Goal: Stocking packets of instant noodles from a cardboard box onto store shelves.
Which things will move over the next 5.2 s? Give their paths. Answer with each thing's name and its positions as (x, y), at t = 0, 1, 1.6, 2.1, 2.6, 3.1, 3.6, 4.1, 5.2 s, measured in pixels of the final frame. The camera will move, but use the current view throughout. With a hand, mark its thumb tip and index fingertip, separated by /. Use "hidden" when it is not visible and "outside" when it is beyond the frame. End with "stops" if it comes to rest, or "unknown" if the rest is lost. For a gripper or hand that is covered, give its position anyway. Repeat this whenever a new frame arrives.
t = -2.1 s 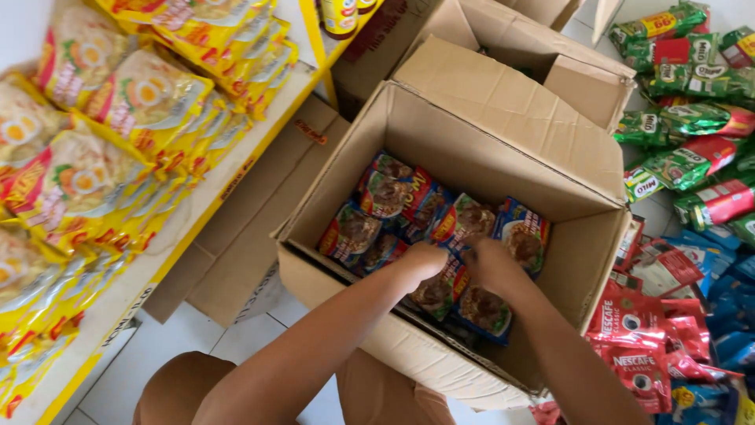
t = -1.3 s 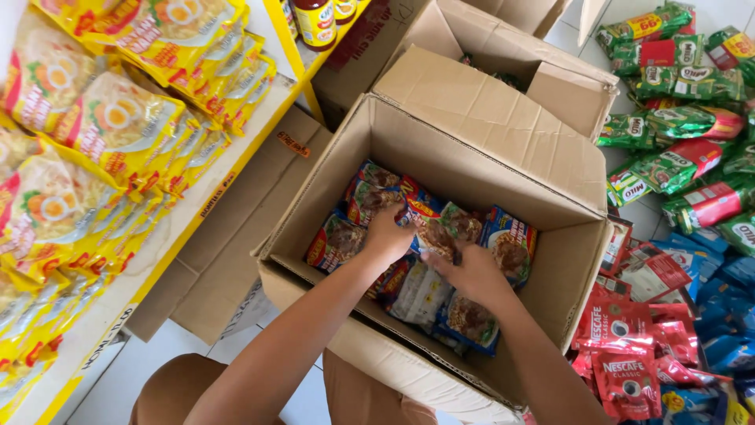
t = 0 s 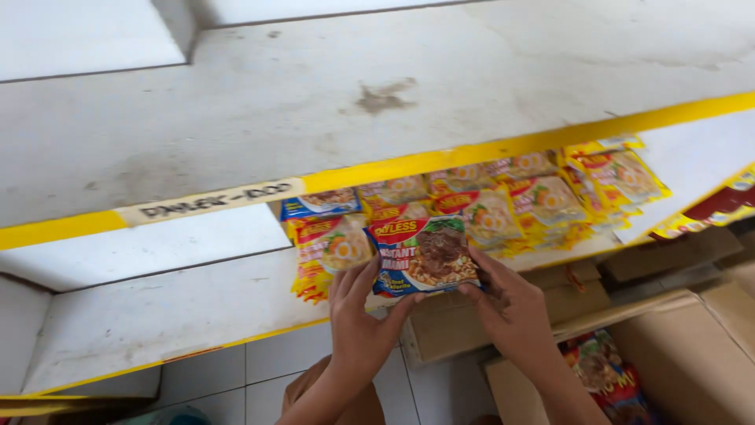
blue Payless instant mami packet: (422, 254) (329, 240) (309, 244) stops
blue Payless instant mami packet: outside outside outside outside outside outside outside (696, 412) (402, 214)
left hand: (419, 297)/(378, 254) (324, 272)/(293, 244) (350, 291)/(333, 268) (564, 386)/(560, 364) outside (623, 422)/outside (636, 422)/outside (651, 421)/(638, 372) (376, 227)/(364, 212)
right hand: (467, 288)/(473, 247) (366, 265)/(368, 232) (445, 287)/(451, 255) (645, 406)/(658, 380) outside outside outside outside (416, 217)/(425, 201)

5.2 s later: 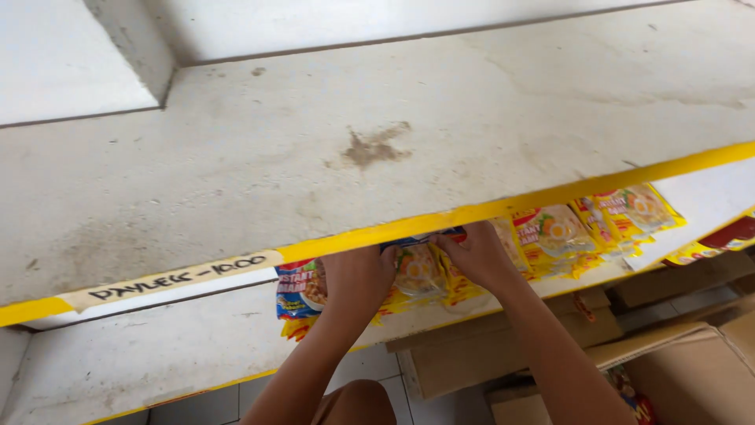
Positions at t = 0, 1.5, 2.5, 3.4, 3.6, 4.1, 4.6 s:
blue Payless instant mami packet: (422, 240) (389, 206) stops
blue Payless instant mami packet: hidden hidden outside outside outside (669, 421) (597, 333)
left hand: (393, 254)/(379, 237) (507, 301)/(505, 263) outside outside outside outside/(620, 394) (574, 390)/(557, 315)
right hand: (434, 240)/(442, 222) (549, 293)/(557, 265) outside outside outside outside (647, 386)/(661, 340)

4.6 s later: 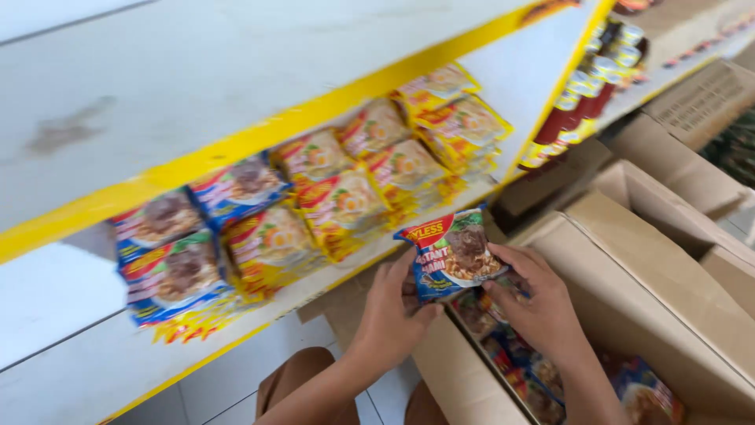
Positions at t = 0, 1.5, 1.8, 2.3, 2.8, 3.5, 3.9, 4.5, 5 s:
blue Payless instant mami packet: (452, 254) (282, 228) (262, 232) stops
blue Payless instant mami packet: hidden hidden hidden (577, 344) (559, 345) (547, 346) (539, 321) (487, 247) (367, 176)
left hand: (436, 309)/(416, 248) (279, 277)/(251, 244) (364, 283)/(346, 243) (555, 322)/(550, 296) (558, 365)/(542, 359) (535, 331)/(548, 311) (533, 310)/(525, 295) (477, 270)/(463, 229) (337, 208)/(313, 171)
right hand: (492, 286)/(495, 244) (343, 246)/(340, 213) (431, 265)/(424, 242) (569, 328)/(568, 312) (580, 352)/(576, 330) (540, 369)/(547, 376) (542, 353)/(553, 350) (502, 278)/(514, 244) (381, 197)/(385, 145)

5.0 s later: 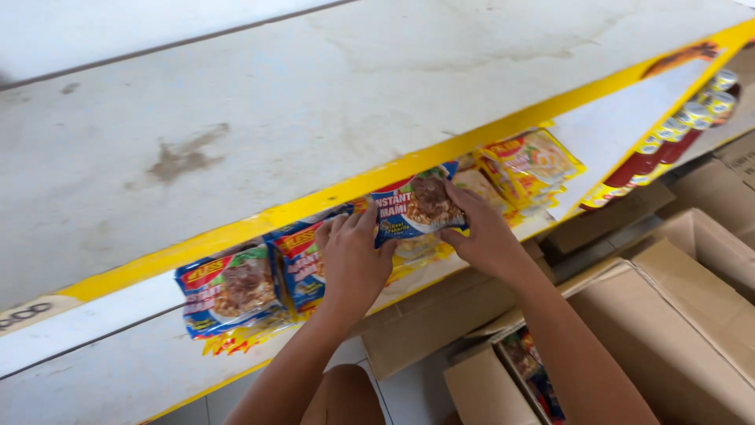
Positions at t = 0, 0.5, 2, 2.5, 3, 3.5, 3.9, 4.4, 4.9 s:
blue Payless instant mami packet: (418, 205) hidden (375, 172) stops
blue Payless instant mami packet: hidden hidden (652, 395) (615, 410) (605, 404) (604, 380) (627, 335) (469, 242) (405, 219)
left hand: (394, 243)/(374, 203) (362, 218)/(358, 203) (618, 349)/(595, 325) (619, 402)/(610, 392) (592, 393)/(609, 382) (594, 370)/(592, 351) (606, 360)/(603, 320) (454, 287)/(432, 242) (408, 258)/(371, 231)
right hand: (439, 234)/(448, 181) (403, 196)/(402, 178) (628, 361)/(622, 340) (577, 424)/outside outside/(573, 418) (608, 415)/(610, 402) (625, 376)/(647, 344) (504, 269)/(511, 221) (447, 226)/(433, 193)

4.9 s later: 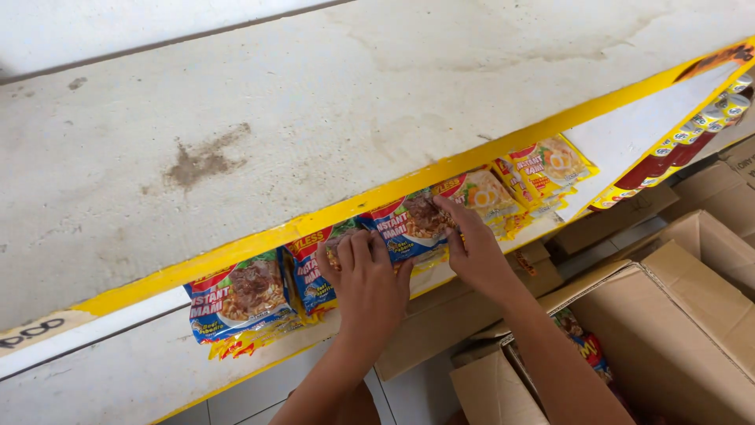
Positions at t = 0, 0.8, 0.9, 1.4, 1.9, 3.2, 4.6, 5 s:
blue Payless instant mami packet: (409, 224) (408, 206) stops
blue Payless instant mami packet: hidden hidden hidden hidden (585, 423) (632, 399) hidden hidden
left hand: (412, 264)/(376, 236) (474, 293)/(452, 246) (516, 320)/(502, 268) (640, 398)/(623, 371) (577, 394)/(557, 408) (603, 390)/(606, 377) (436, 171)/(433, 165) (435, 168)/(433, 157)
right hand: (452, 232)/(438, 198) (519, 271)/(524, 242) (554, 297)/(557, 270) (594, 423)/(594, 419) outside outside/(648, 414) (471, 153)/(469, 131) (479, 158)/(476, 140)

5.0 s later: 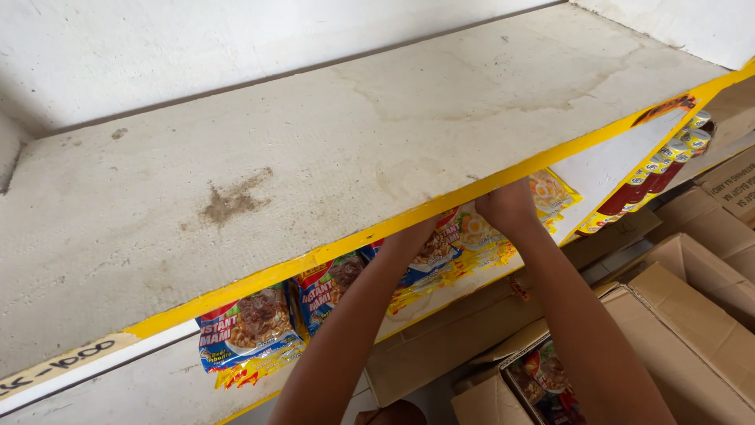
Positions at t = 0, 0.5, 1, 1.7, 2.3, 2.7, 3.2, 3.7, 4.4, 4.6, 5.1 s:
blue Payless instant mami packet: outside outside outside outside outside (619, 377) (542, 233) (499, 216) (501, 214) (509, 212) (502, 206)
left hand: (439, 204)/(435, 192) (524, 251)/(516, 220) (620, 387)/(605, 369) outside outside (585, 405)/(568, 334) (517, 263)/(488, 208) (490, 247)/(465, 212) (498, 260)/(471, 217) (500, 261)/(479, 217) (535, 322)/(527, 285)
right hand: (482, 192)/(478, 175) (565, 254)/(574, 234) (620, 393)/(622, 374) outside outside (635, 388)/(632, 388) (546, 261)/(550, 219) (519, 233)/(519, 191) (526, 231)/(521, 191) (536, 228)/(531, 188) (585, 300)/(587, 266)

